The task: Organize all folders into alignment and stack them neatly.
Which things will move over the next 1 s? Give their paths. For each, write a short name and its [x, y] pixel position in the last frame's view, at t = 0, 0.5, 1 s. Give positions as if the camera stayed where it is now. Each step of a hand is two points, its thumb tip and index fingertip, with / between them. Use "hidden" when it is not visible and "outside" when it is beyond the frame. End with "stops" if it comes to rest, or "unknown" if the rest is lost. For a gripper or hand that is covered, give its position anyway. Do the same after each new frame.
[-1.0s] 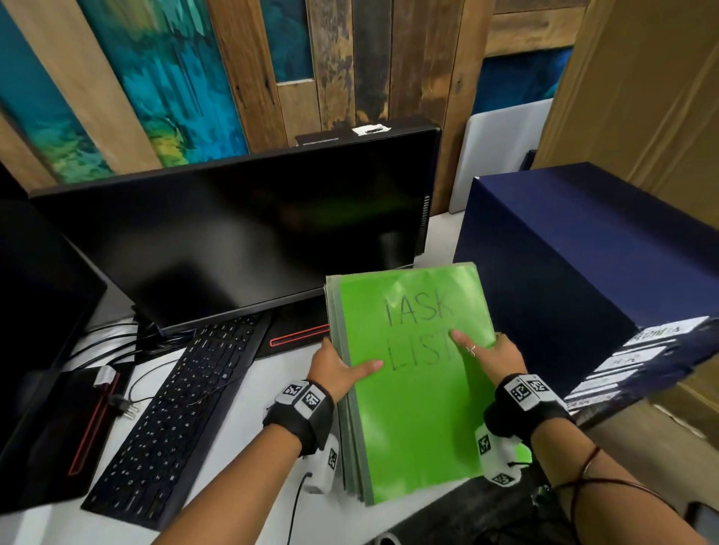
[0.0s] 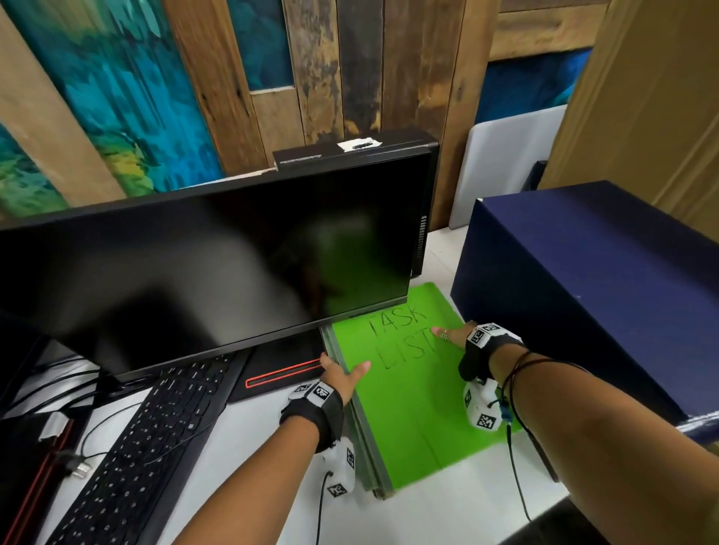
left hand: [368, 363]/[317, 353] [376, 356]/[326, 336] [372, 356]/[330, 340]
right hand: [431, 335]/[467, 326] [448, 354]/[454, 334] [386, 361]/[407, 330]

